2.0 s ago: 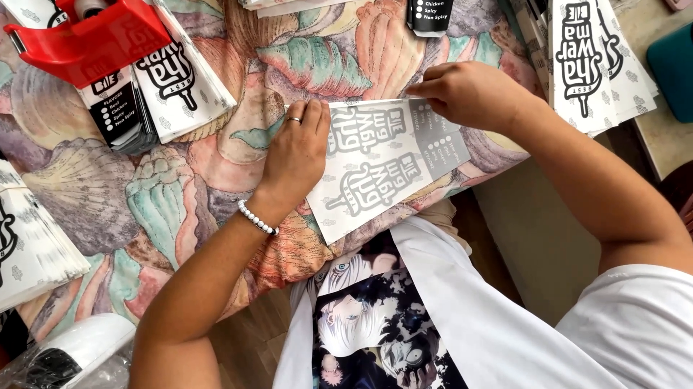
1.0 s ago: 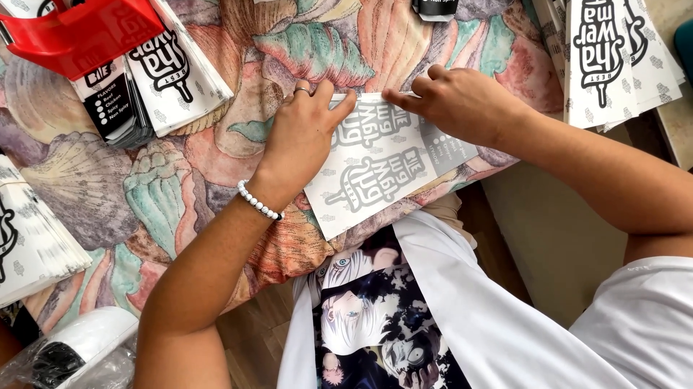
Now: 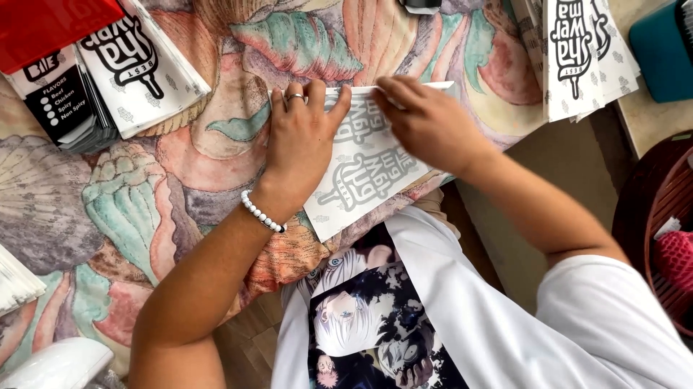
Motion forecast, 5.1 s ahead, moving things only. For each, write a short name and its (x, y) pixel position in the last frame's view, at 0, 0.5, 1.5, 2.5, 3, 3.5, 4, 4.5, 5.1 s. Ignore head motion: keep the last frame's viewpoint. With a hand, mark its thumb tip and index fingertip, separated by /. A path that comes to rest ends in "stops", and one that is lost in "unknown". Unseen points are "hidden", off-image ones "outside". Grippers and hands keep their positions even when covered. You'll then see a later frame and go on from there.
printed shawarma paper wrapper: (370, 149) (366, 146) (367, 152) (372, 149) (381, 153) (417, 66) (386, 70) (403, 91) (391, 87)
left hand: (321, 115)/(343, 88) (304, 108)/(328, 90) (303, 117)/(330, 98) (368, 115)/(333, 78) (382, 116)/(373, 101) (360, 85)/(358, 85) (346, 114)/(345, 96) (299, 102)/(292, 79) (284, 106)/(294, 99)
right hand: (392, 109)/(382, 93) (449, 110)/(430, 85) (420, 97)/(413, 91) (442, 90)/(435, 90) (492, 79)/(506, 49) (457, 119)/(458, 65) (438, 79)/(439, 87) (399, 48)/(405, 34) (382, 166)/(371, 154)

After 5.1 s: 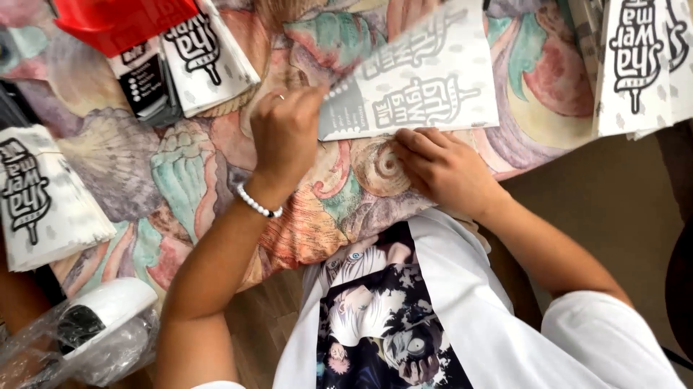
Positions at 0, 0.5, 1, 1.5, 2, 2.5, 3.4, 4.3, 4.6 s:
printed shawarma paper wrapper: (417, 84) (415, 101) (405, 103) (403, 103) (402, 102) (404, 100) (406, 101) (408, 98) (401, 100)
left hand: (315, 98)/(324, 92) (326, 133)/(333, 131) (326, 137)/(330, 133) (334, 140)/(339, 138) (332, 138)/(341, 136) (324, 132)/(341, 133) (329, 136)/(340, 132) (332, 148)/(340, 139) (329, 148)/(339, 139)
right hand: (400, 161)/(391, 149) (398, 159)/(391, 151) (374, 135)/(370, 133) (380, 133)/(379, 135) (405, 133)/(401, 131) (425, 132)/(420, 129) (459, 124)/(454, 125) (355, 111)/(346, 97) (406, 79)/(394, 84)

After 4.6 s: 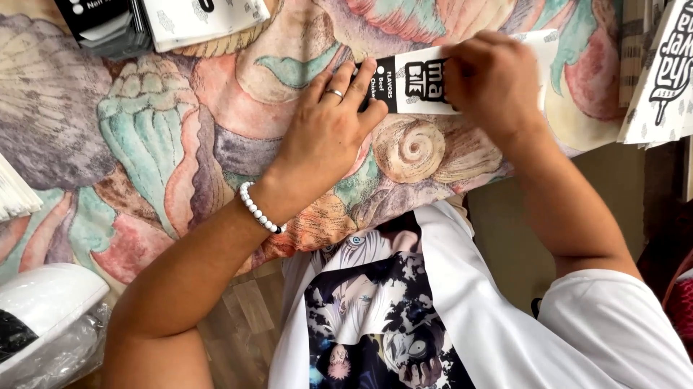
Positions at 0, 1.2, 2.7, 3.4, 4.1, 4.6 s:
left hand: (354, 123)/(370, 114) (364, 118)/(388, 103) (362, 119)/(377, 113) (347, 122)/(410, 110) (352, 113)/(363, 98) (390, 69)/(379, 35)
right hand: (457, 53)/(437, 56) (520, 112)/(500, 111) (484, 109)/(475, 100) (554, 44)/(537, 23) (521, 120)/(514, 117) (531, 125)/(517, 116)

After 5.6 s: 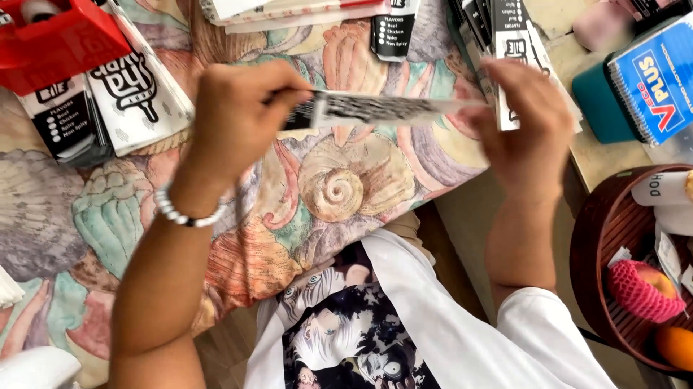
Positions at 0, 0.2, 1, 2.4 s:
printed shawarma paper wrapper: (379, 109) (393, 102) (513, 81) (513, 71)
printed shawarma paper wrapper: (276, 4) (276, 4) outside outside
left hand: (307, 83)/(305, 96) (358, 90)/(353, 88) outside outside
right hand: (465, 97)/(485, 67) (404, 88)/(413, 92) (485, 24)/(501, 4) outside

